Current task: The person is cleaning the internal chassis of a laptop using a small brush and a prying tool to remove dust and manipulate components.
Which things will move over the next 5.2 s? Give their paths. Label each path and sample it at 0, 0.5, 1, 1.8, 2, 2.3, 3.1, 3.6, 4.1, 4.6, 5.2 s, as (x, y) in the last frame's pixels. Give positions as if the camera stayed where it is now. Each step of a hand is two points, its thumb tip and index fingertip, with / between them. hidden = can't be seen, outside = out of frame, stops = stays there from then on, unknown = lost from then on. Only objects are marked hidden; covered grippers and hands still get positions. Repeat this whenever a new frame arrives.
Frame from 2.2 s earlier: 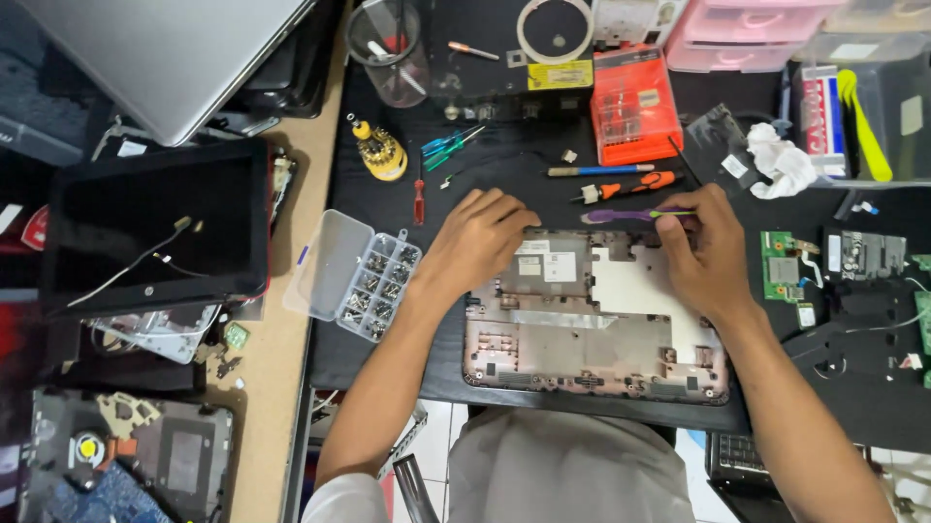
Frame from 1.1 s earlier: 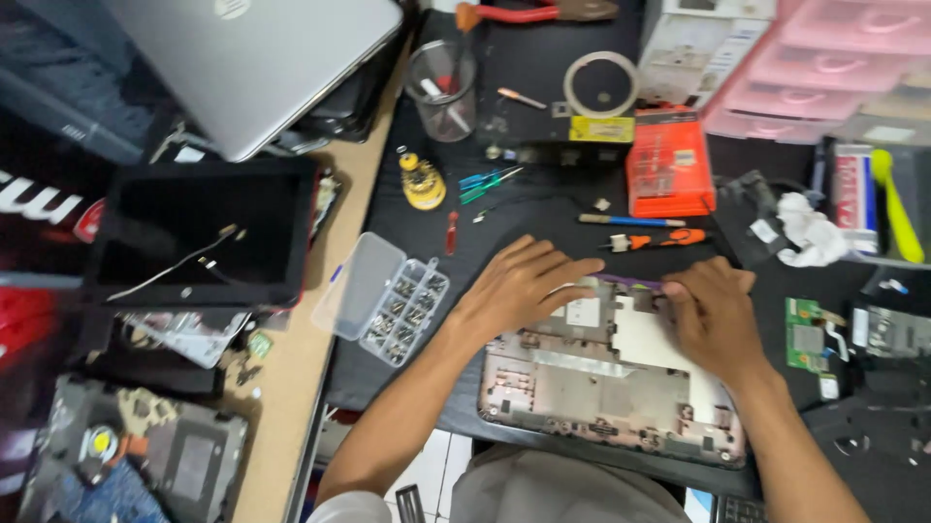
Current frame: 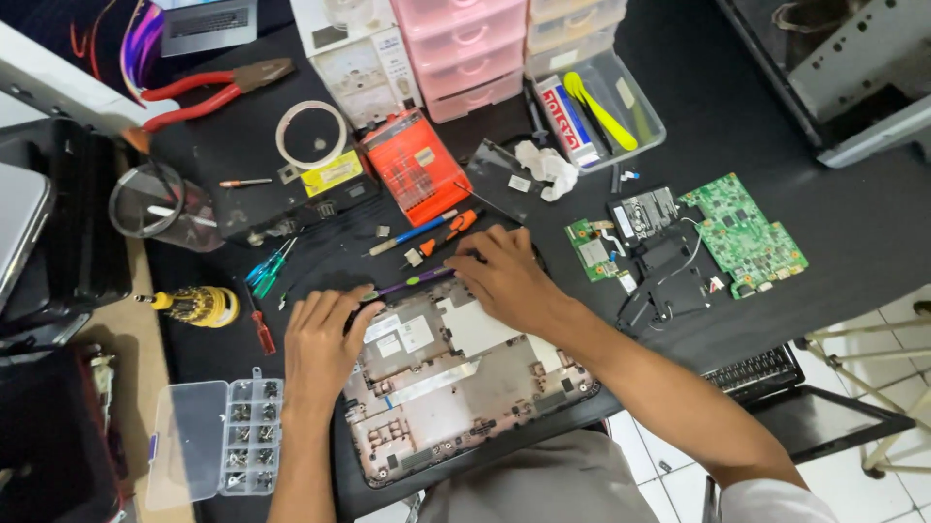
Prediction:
purple toothbrush: (407, 283) (422, 275) (422, 275) (422, 275) (422, 275) (422, 275) (422, 275) (422, 275) (415, 289) (427, 263) (412, 285)
black wired laptop speaker assembly: (650, 283) (650, 283) (657, 274) (594, 294) (477, 328) (412, 310) (386, 307) (339, 304) (348, 304) (354, 302) (367, 319)
left hand: (381, 305)/(368, 299) (444, 321)/(440, 305) (647, 328)/(656, 287) (511, 324)/(541, 300) (411, 347)/(422, 304) (373, 365)/(386, 319) (399, 334)/(377, 273) (316, 302)/(333, 244) (311, 293)/(347, 245) (329, 300)/(342, 245) (364, 317)/(383, 264)
right hand: (458, 271)/(453, 268) (679, 301)/(671, 282) (678, 262)/(658, 235) (636, 312)/(610, 289) (558, 340)/(535, 314) (439, 280)/(443, 263) (413, 290)/(418, 299) (419, 281)/(428, 287) (424, 285)/(425, 277) (439, 264)/(434, 253) (428, 272)/(406, 274)

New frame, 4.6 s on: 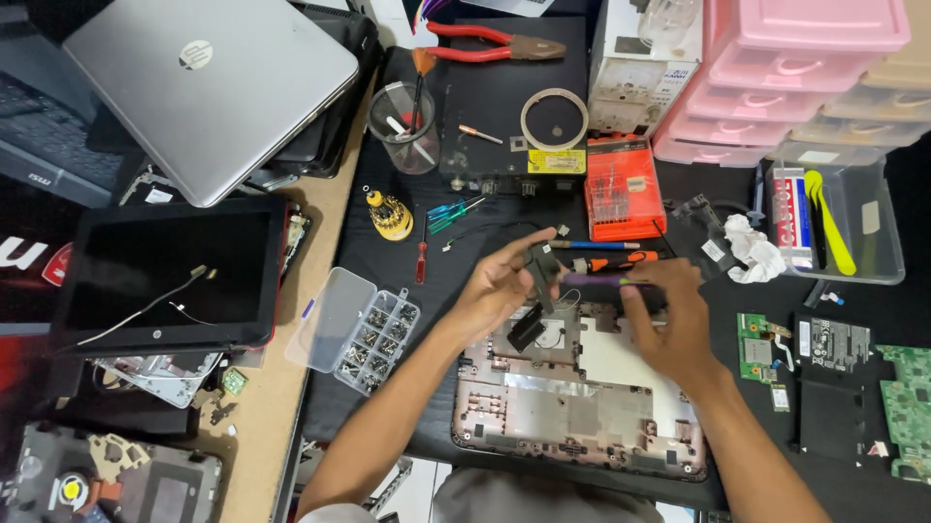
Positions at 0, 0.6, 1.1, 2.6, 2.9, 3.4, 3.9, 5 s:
purple toothbrush: (611, 282) (597, 295) (607, 297) (619, 283) (631, 273) (627, 283) (626, 285) (601, 308)
black wired laptop speaker assembly: (541, 283) (547, 304) (551, 314) (557, 304) (564, 296) (561, 304) (560, 308) (560, 295)
left hand: (529, 272)/(551, 229) (553, 302)/(579, 264) (564, 309)/(589, 277) (563, 309)/(586, 270) (554, 304)/(574, 271) (564, 308)/(585, 272) (566, 306)/(586, 270) (561, 291)/(573, 254)
right hand: (625, 288)/(628, 277) (622, 292)/(605, 284) (628, 294)/(618, 288) (640, 283)/(629, 276) (651, 275)/(640, 263) (647, 283)/(635, 274) (645, 282)/(637, 276) (624, 301)/(608, 300)

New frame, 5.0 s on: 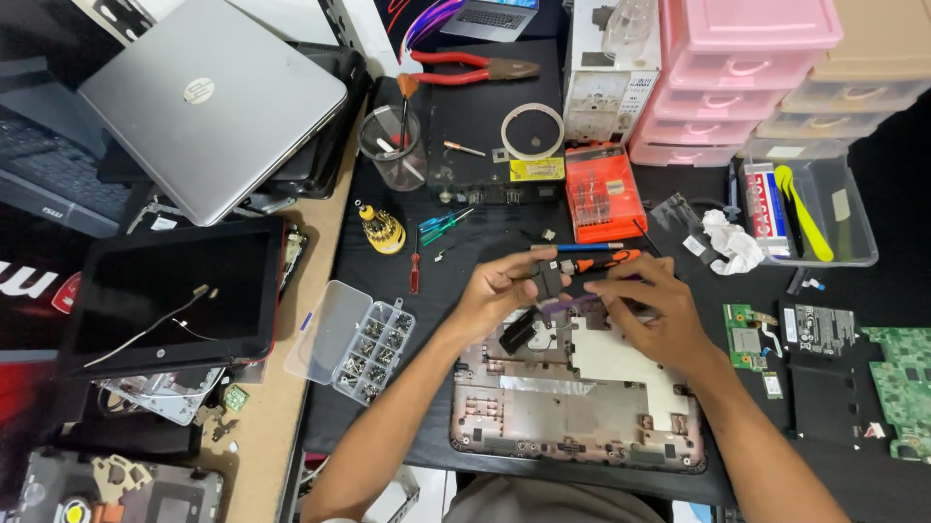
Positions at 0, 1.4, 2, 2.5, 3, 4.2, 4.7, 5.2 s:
purple toothbrush: (585, 301) (578, 309) (579, 307) (570, 319) (592, 302) (607, 284) (613, 285) (616, 290)
right hand: (607, 293)/(591, 292) (600, 302)/(586, 300) (601, 303)/(587, 299) (592, 307)/(573, 306) (613, 298)/(597, 297) (627, 284)/(615, 277) (636, 280)/(620, 275) (640, 282)/(620, 278)

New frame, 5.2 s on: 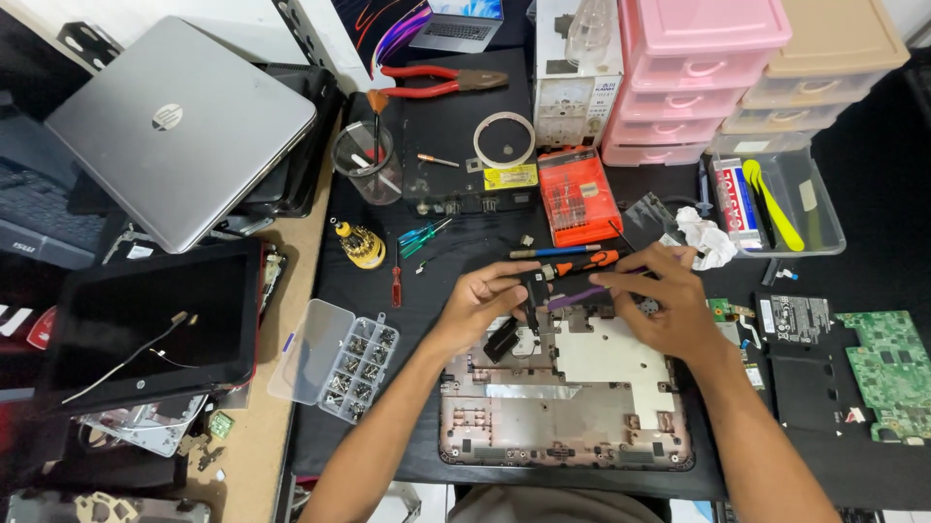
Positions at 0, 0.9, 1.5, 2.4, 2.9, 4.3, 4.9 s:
purple toothbrush: (591, 293) (585, 283) (576, 295) (584, 259) (586, 332) (594, 293) (598, 302)
left hand: (526, 292)/(536, 264) (542, 311)/(540, 286) (544, 313)/(544, 288) (533, 297)/(524, 264) (550, 311)/(547, 267) (545, 314)/(547, 289) (547, 313)/(550, 289)
right hand: (614, 284)/(594, 281) (605, 280)/(593, 275) (595, 291)/(583, 288) (607, 268)/(592, 256) (554, 304)/(561, 281) (593, 292)/(599, 279) (596, 305)/(602, 289)

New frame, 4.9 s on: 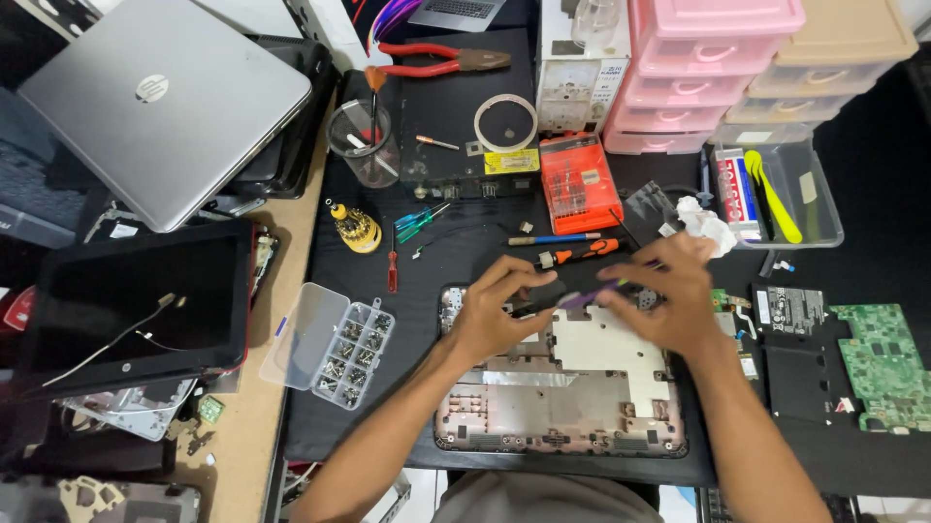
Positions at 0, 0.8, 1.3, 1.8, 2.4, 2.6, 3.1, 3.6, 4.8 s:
purple toothbrush: (601, 292) (599, 296) (596, 279) (598, 275) (590, 281) (591, 275) (588, 280) (587, 288) (586, 292)
black wired laptop speaker assembly: (535, 304) (560, 289) (539, 276) stops
left hand: (548, 302)/(553, 278) (556, 307)/(560, 283) (537, 283)/(538, 254) (537, 282)/(539, 250) (539, 283)/(539, 252) (537, 283)/(537, 251) (539, 284)/(538, 254) (538, 281)/(538, 251) (534, 277)/(531, 245)
right hand: (599, 295)/(604, 278) (577, 283)/(579, 288) (593, 277)/(598, 264) (586, 275)/(596, 268) (583, 276)/(586, 271) (586, 274)/(594, 269) (594, 280)/(593, 271) (596, 287)/(592, 276) (590, 292)/(591, 280)

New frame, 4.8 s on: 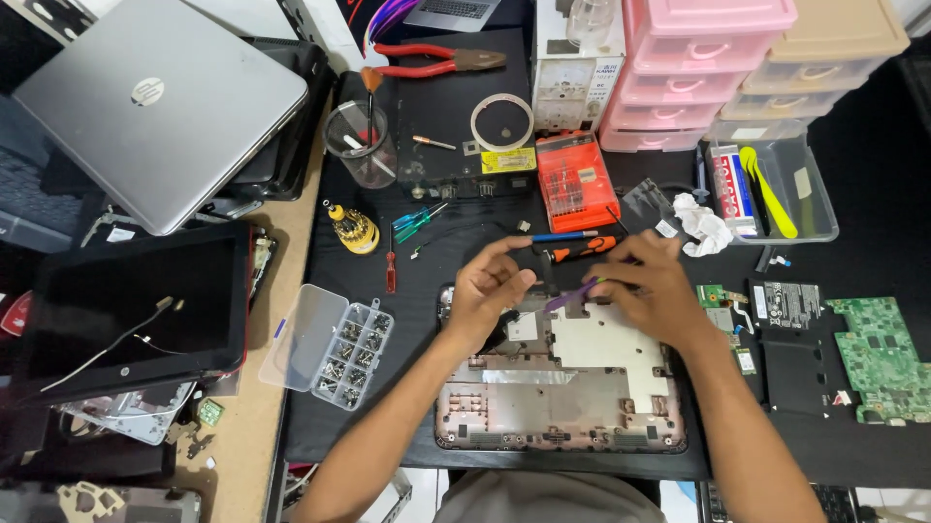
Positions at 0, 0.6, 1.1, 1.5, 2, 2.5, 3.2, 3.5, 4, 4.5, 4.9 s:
purple toothbrush: (585, 289) (587, 292) (594, 284) (603, 278) (581, 281) (600, 272) (599, 273) (607, 262) (579, 297) (603, 283) (589, 284)
black wired laptop speaker assembly: (534, 273) (542, 276) (541, 281) (544, 281) (539, 276) (536, 276) (534, 278) (530, 278) (525, 276) (523, 277) (513, 276)
left hand: (533, 275)/(529, 243) (543, 283)/(544, 251) (537, 284)/(543, 255) (539, 287)/(544, 256) (537, 283)/(540, 252) (534, 282)/(535, 252) (533, 283)/(533, 253) (524, 276)/(524, 247) (521, 273)/(520, 247) (520, 270)/(517, 244) (511, 267)/(502, 246)
right hand: (589, 289)/(589, 277) (590, 292)/(591, 282) (595, 288)/(595, 275) (601, 282)/(604, 269) (580, 282)/(582, 272) (600, 273)/(603, 260) (597, 278)/(600, 266) (611, 263)/(616, 250) (578, 296)/(583, 286) (602, 280)/(608, 271) (585, 286)/(591, 275)

